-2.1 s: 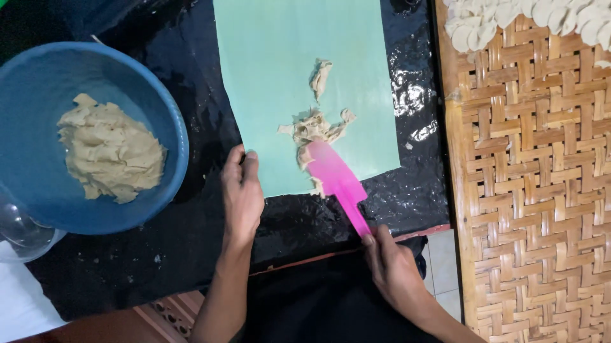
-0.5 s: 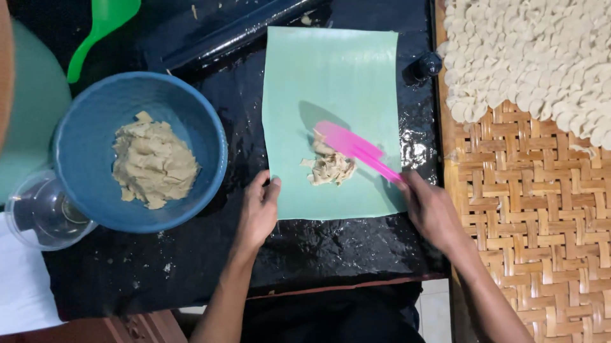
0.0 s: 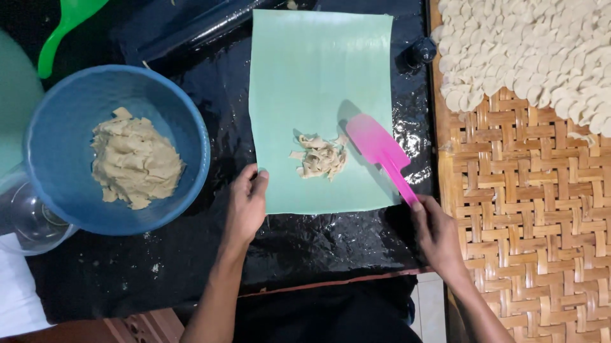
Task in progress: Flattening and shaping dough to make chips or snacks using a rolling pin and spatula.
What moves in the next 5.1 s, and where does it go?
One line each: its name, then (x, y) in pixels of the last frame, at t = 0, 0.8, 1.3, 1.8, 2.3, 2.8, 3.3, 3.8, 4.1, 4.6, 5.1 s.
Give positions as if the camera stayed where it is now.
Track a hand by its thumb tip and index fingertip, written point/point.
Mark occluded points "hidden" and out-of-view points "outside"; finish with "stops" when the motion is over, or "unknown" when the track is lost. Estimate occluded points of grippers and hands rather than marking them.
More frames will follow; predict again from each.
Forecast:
pink spatula: (388, 160) (359, 172) (361, 168) (357, 161) (398, 141) (396, 143) (397, 146) (428, 120) (449, 123) stops
black rolling pin: (218, 29) (218, 29) (218, 29) (218, 29) (218, 29) (245, 26) (249, 9) (322, 112) (261, 121) (306, 165) (317, 138)
small portion of beige dough: (321, 157) (321, 157) (320, 154) (310, 166) stops
left hand: (266, 172)/(272, 169) (268, 171)/(274, 169) (269, 171)/(274, 171) (258, 172)/(253, 167) (234, 143)/(236, 141) (225, 40)/(216, 26) (242, 52)/(216, 37) (272, 162)/(244, 139) (244, 164)/(216, 140) (292, 199)/(285, 169) (310, 192)/(293, 151)
right hand: (418, 204)/(414, 199) (392, 213)/(385, 215) (386, 219)/(381, 216) (401, 231)/(385, 193) (413, 195)/(421, 168) (410, 191)/(427, 169) (359, 222)/(351, 190) (431, 154)/(443, 142) (416, 170)/(438, 151) (365, 232)/(363, 206) (345, 176)/(350, 143)

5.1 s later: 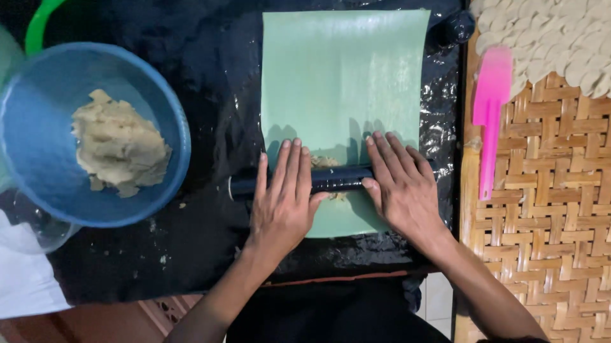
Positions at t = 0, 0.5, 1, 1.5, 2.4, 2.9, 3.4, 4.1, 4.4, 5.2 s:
black rolling pin: (332, 179) (347, 127) (344, 196) (344, 165) (341, 140) (340, 178) (338, 87) (336, 133) (339, 98) (340, 158)
left hand: (326, 196)/(306, 152) (331, 108)/(299, 57) (311, 191)/(303, 159) (321, 179)/(303, 136) (308, 137)/(305, 98) (318, 205)/(305, 170) (324, 104)/(297, 59) (320, 168)/(299, 131) (324, 128)/(301, 84) (321, 192)/(298, 153)
right hand: (365, 179)/(372, 140) (382, 90)/(403, 47) (380, 156)/(377, 146) (370, 160)/(380, 121) (405, 25)/(399, 24) (364, 184)/(372, 150) (366, 97)/(380, 61) (357, 160)/(377, 123) (361, 126)/(373, 88) (362, 185)/(385, 153)

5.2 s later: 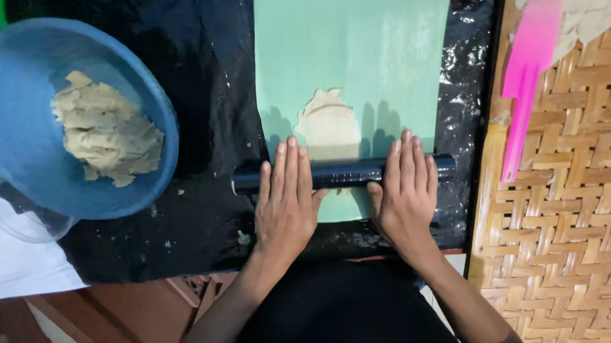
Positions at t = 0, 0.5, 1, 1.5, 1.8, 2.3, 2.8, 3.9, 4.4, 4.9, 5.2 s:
black rolling pin: (344, 174) (341, 178) (342, 134) (339, 95) (338, 60) (336, 87) (328, 78) (333, 154) (331, 95) (328, 129) (329, 108)
light green mat: (348, 95) (348, 95) (348, 95) (348, 95) (348, 95) (343, 103) (345, 114) stops
left hand: (327, 188)/(300, 148) (315, 199)/(307, 165) (315, 150)/(297, 110) (312, 65)/(286, 10) outside (317, 103)/(300, 72) (305, 107)/(295, 57) (298, 177)/(305, 145) (318, 76)/(292, 23) (311, 148)/(293, 112) (315, 110)/(287, 63)
right hand: (373, 178)/(398, 141) (363, 208)/(379, 169) (370, 139)/(382, 101) (358, 59)/(364, 8) outside (352, 10)/outside (380, 55)/(386, 27) (376, 170)/(381, 137) (358, 70)/(372, 19) (355, 128)/(377, 79) (345, 107)/(366, 57)

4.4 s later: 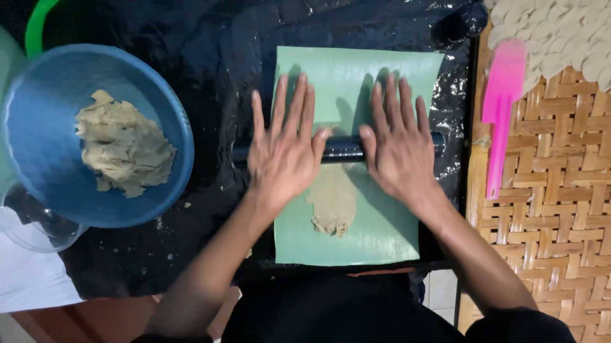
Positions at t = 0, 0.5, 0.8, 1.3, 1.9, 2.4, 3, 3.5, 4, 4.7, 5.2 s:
black rolling pin: (338, 150) (335, 182) (336, 162) (337, 68) (342, 85) (335, 153) (329, 191) (334, 147) (331, 190) (326, 212) (322, 120)
light green mat: (349, 156) (349, 156) (349, 156) (349, 156) (357, 135) (353, 107) (351, 112) stops
small portion of beige dough: (331, 181) (331, 181) (331, 181) (331, 181) (331, 181) (334, 119) (328, 116) stops
left hand: (327, 133)/(306, 86) (318, 198)/(303, 166) (323, 163)/(300, 122) (324, 0)/outside (324, 113)/(312, 80) (316, 179)/(306, 147) (315, 211)/(304, 178) (328, 117)/(296, 64) (312, 216)/(297, 181) (305, 227)/(290, 189) (296, 82)/(260, 29)
right hand: (365, 129)/(378, 86) (360, 182)/(381, 139) (352, 162)/(372, 118) (356, 6)/outside (351, 23)/(348, 15) outside (367, 159)/(378, 116) (389, 79)/(409, 39) (376, 202)/(400, 160) (360, 213)/(383, 172) (358, 61)/(378, 11)

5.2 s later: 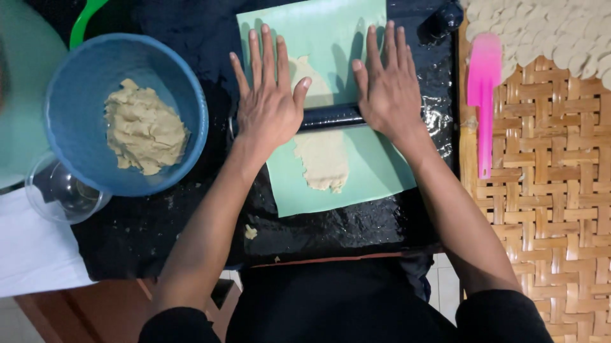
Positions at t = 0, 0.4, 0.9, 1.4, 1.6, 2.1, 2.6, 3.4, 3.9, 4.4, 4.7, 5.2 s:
black rolling pin: (327, 117) (331, 186) (326, 135) (328, 158) (330, 176) (328, 207) (324, 210) (320, 124) (324, 137) (330, 76) (338, 99) (343, 121)
light green mat: (327, 103) (327, 103) (323, 87) (316, 94) (316, 94) (316, 94) (316, 94) (316, 94) (316, 94) (316, 94) (328, 107) (332, 127)
small portion of beige dough: (314, 126) (314, 126) (311, 94) (312, 113) (312, 113) (312, 113) (312, 113) (312, 113) (312, 113) (312, 113) (312, 113) (313, 134)
left hand: (306, 84)/(278, 42) (308, 197)/(303, 159) (312, 124)/(293, 88) (302, 154)/(284, 115) (308, 189)/(287, 154) (284, 233)/(292, 205) (294, 221)/(290, 194) (305, 105)/(273, 61) (313, 145)/(289, 105) (305, 21)/outside (315, 69)/(300, 43) (309, 153)/(292, 123)
right hand: (357, 67)/(373, 30) (344, 237)/(353, 197) (355, 120)/(369, 112) (371, 148)/(390, 113) (370, 187)/(387, 152) (372, 227)/(383, 202) (362, 215)/(383, 186) (350, 95)/(359, 63) (338, 143)/(353, 107) (337, 20)/outside (338, 20)/outside (409, 59)/(435, 19)

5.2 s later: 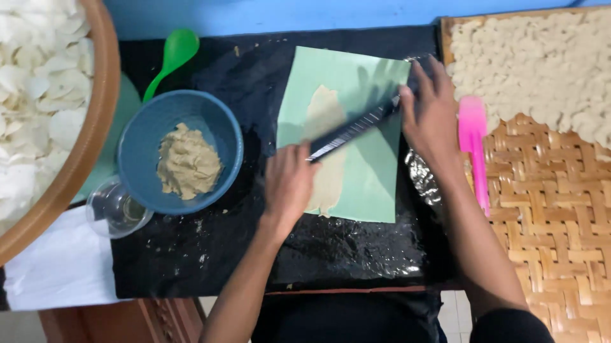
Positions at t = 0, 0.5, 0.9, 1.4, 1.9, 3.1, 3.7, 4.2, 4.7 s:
pink spatula: (475, 149) (476, 156) (494, 140) (244, 191) (163, 206) (183, 181) (163, 200) (164, 185) (164, 191)
black rolling pin: (348, 131) (270, 130) (258, 120) stops
left hand: (319, 166)/(306, 140) (286, 186)/(260, 159) (301, 213)/(276, 192) (245, 207)/(244, 202) (176, 199)/(162, 205) (198, 181)/(194, 185) (184, 190)/(181, 199) (194, 175)/(181, 187) (193, 178)/(184, 185)
right hand: (401, 91)/(419, 63) (476, 187)/(491, 192) (492, 178)/(498, 188) (261, 236)/(264, 225) (246, 161)/(255, 159) (236, 174)/(241, 175) stops

